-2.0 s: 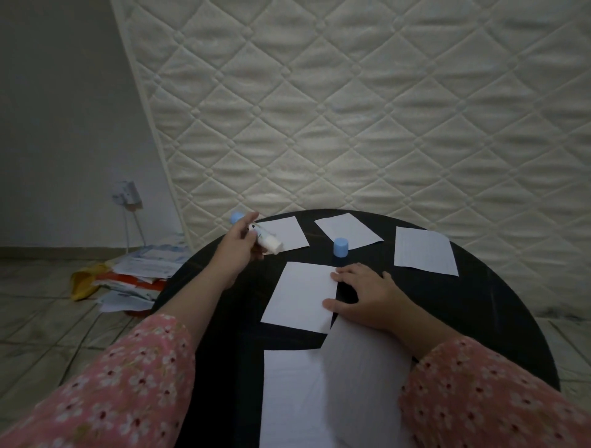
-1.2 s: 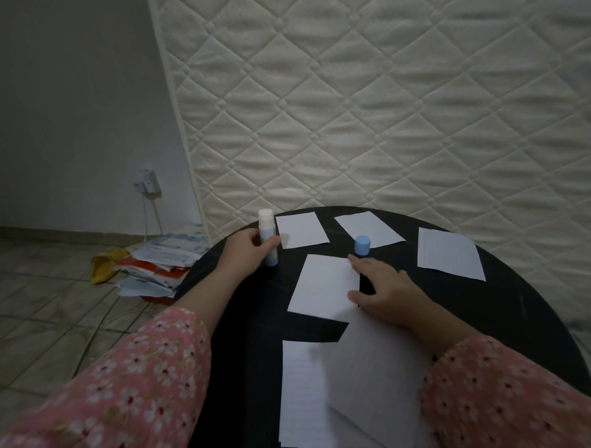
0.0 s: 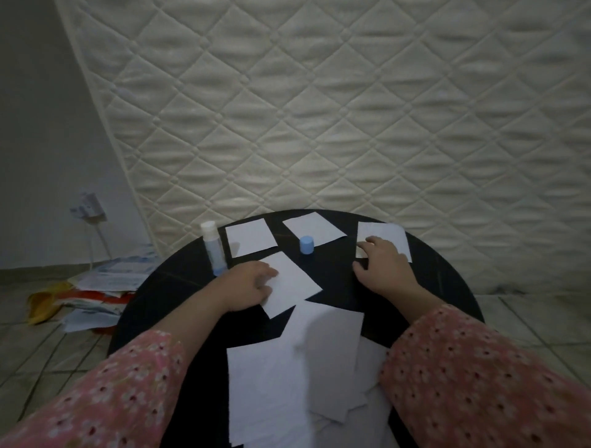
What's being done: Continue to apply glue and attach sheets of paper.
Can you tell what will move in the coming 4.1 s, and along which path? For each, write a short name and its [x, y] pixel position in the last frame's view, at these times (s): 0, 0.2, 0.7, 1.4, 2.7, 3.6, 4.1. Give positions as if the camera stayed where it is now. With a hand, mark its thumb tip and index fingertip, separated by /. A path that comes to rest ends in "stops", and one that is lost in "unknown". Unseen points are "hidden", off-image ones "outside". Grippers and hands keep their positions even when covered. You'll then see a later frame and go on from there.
small white paper sheet: [384, 238] [376, 240] [369, 244] [306, 235] [281, 274] [286, 277] [286, 277]
left hand: [271, 287]/[277, 269] [282, 281]/[273, 264] [286, 282]/[270, 267] [277, 257]/[269, 271] [255, 272]/[253, 267] [287, 272]/[283, 257] [286, 275]/[267, 269]
right hand: [354, 261]/[359, 243] [354, 258]/[364, 253] [371, 267]/[371, 257] [327, 235]/[318, 222] [308, 265]/[312, 259] [290, 278]/[283, 258] [290, 279]/[296, 256]

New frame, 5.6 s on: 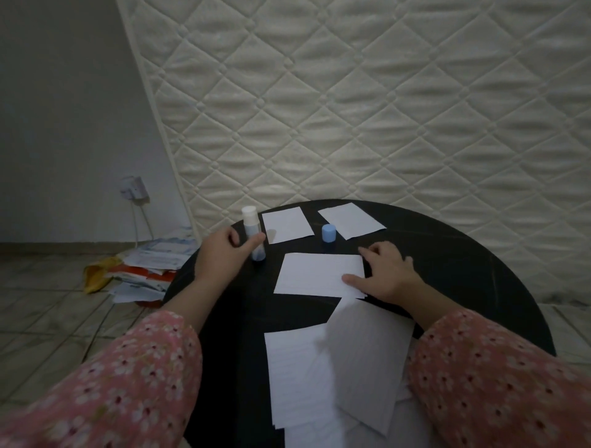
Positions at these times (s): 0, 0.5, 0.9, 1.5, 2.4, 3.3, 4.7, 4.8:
blue and white glue stick: [254, 234] [256, 233] [264, 242] [260, 239] [238, 219] [279, 241] [321, 259] [320, 259]
small white paper sheet: [319, 274] [322, 265] [344, 312] [355, 347] stops
small white paper sheet: [287, 225] [287, 225] [287, 225] [287, 225] [271, 233] [288, 271] [297, 274] [297, 274]
left hand: [262, 234]/[239, 244] [266, 240]/[253, 232] [275, 251]/[261, 240] [269, 247]/[257, 238] [249, 223]/[238, 221] [286, 235]/[277, 228] [338, 249]/[326, 246] [337, 250]/[325, 245]
right hand: [343, 272]/[357, 245] [347, 251]/[352, 226] [367, 285]/[347, 258] [344, 259]/[338, 245] [270, 264]/[279, 250] [320, 288]/[320, 264] [332, 289]/[324, 264] [332, 288]/[323, 261]

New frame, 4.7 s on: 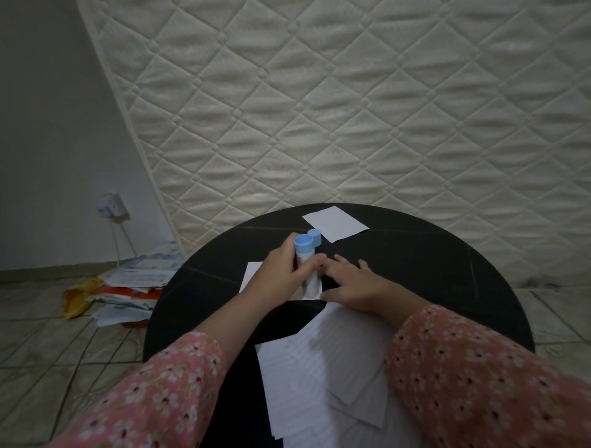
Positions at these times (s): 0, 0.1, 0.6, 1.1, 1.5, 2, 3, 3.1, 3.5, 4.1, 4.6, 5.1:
blue and white glue stick: [307, 264] [307, 264] [291, 265] [246, 265] [214, 254] [275, 238] [288, 240] [282, 241] [257, 246] [214, 233] [255, 234] [297, 251]
small white paper sheet: [259, 275] [259, 275] [259, 275] [259, 275] [259, 275] [259, 275] [259, 275] [259, 275] [259, 275] [278, 280] [283, 282] [295, 288]
left hand: [323, 253]/[311, 251] [323, 254]/[311, 250] [305, 256]/[295, 254] [262, 253]/[254, 253] [215, 227]/[211, 237] [284, 242]/[264, 218] [294, 246]/[284, 213] [288, 248]/[277, 214] [264, 252]/[253, 220] [221, 231]/[196, 222] [262, 232]/[241, 213] [304, 255]/[291, 224]
right hand: [321, 292]/[311, 269] [321, 292]/[311, 265] [321, 293]/[311, 270] [322, 291]/[311, 268] [321, 291]/[309, 268] [320, 291]/[310, 268] [320, 291]/[310, 271] [321, 292]/[310, 271] [321, 292]/[310, 270] [317, 293]/[310, 271] [322, 274]/[311, 267] [325, 285]/[315, 270]

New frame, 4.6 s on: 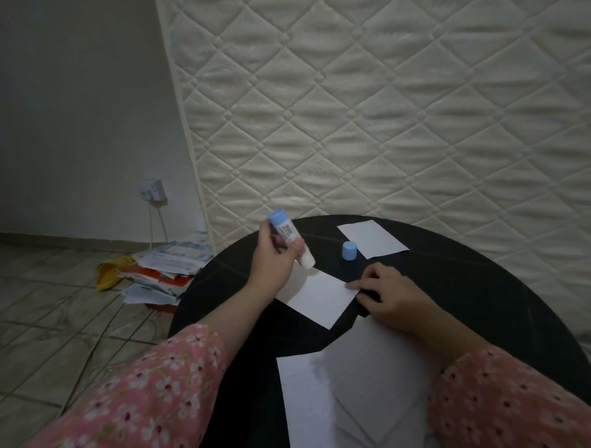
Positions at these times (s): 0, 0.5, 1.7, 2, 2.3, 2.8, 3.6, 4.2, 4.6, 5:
blue and white glue stick: [291, 238] [333, 263] [305, 273] [293, 273] [277, 229] [345, 238] [353, 243] [326, 238] [307, 226] [289, 222]
small white paper sheet: [316, 295] [329, 303] [333, 290] [333, 290] [333, 290] [333, 290] [333, 290] [333, 290] [329, 283] [327, 289]
left hand: [299, 238]/[280, 215] [341, 269]/[330, 234] [313, 283]/[310, 248] [302, 284]/[300, 246] [284, 226]/[273, 209] [353, 244]/[337, 221] [360, 251]/[352, 223] [333, 247]/[324, 218] [314, 230]/[281, 195] [290, 230]/[292, 204]
right hand: [355, 292]/[343, 282] [357, 304]/[348, 286] [349, 308]/[346, 282] [349, 308]/[346, 283] [350, 312]/[348, 285] [347, 297]/[360, 265] [345, 306]/[356, 268] stops

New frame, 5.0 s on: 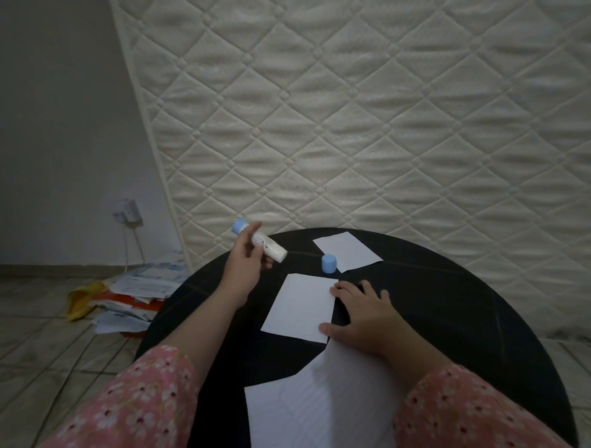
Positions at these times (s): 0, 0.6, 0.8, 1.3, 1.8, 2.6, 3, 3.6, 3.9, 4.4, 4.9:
blue and white glue stick: [260, 240] [256, 259] stops
small white paper sheet: [301, 307] [307, 308] [313, 299] [309, 308] [314, 301] [321, 300] [321, 320] [321, 320] [321, 320] hidden hidden
small white paper sheet: [347, 251] [347, 251] [347, 251] [347, 251] [346, 247] [371, 245] [322, 263] [321, 286] [317, 287] [319, 297] [321, 297]
left hand: [261, 248]/[262, 222] [263, 252]/[260, 256] [269, 264]/[255, 255] [278, 253]/[272, 249] [298, 303]/[307, 282] [319, 309]/[305, 288] [284, 236]/[301, 262] [290, 276]/[283, 259] [289, 277]/[286, 274] [288, 289]/[287, 279] [330, 296]/[332, 277]
right hand: [319, 323]/[329, 282] [331, 324]/[329, 278] [335, 310]/[322, 283] [339, 298]/[326, 282] [340, 271]/[347, 255] [393, 256]/[388, 252] [357, 278]/[344, 265] [361, 289]/[355, 286] [353, 289]/[356, 291] [355, 301]/[360, 293] [330, 302]/[322, 281]

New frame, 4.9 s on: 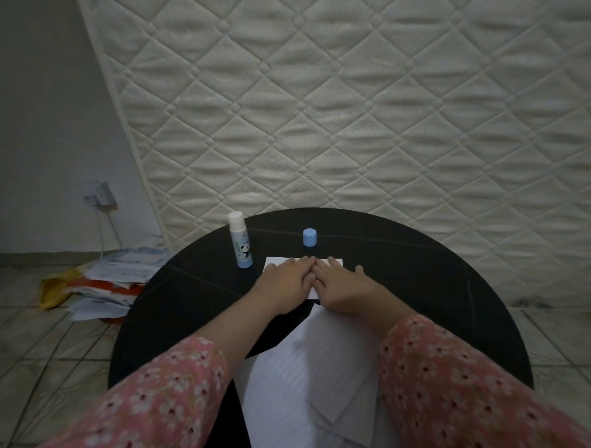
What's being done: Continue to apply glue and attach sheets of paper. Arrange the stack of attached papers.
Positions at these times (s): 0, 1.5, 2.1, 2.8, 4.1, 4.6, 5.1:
small white paper sheet: [305, 274] [306, 282] [300, 282] [320, 339] hidden hidden hidden
stack of white papers: [314, 386] [314, 386] [314, 386] [323, 388] [312, 320] [305, 322] [297, 326]
left hand: [314, 273]/[316, 255] [286, 291]/[290, 261] [290, 275]/[281, 258] [306, 328]/[296, 307] [303, 327]/[275, 303] [309, 322]/[268, 319] [300, 325]/[269, 304]
right hand: [313, 278]/[306, 259] [327, 286]/[328, 257] [326, 280]/[333, 256] [351, 345]/[358, 295] [366, 301]/[381, 292] [323, 326]/[348, 320] [323, 327]/[336, 297]

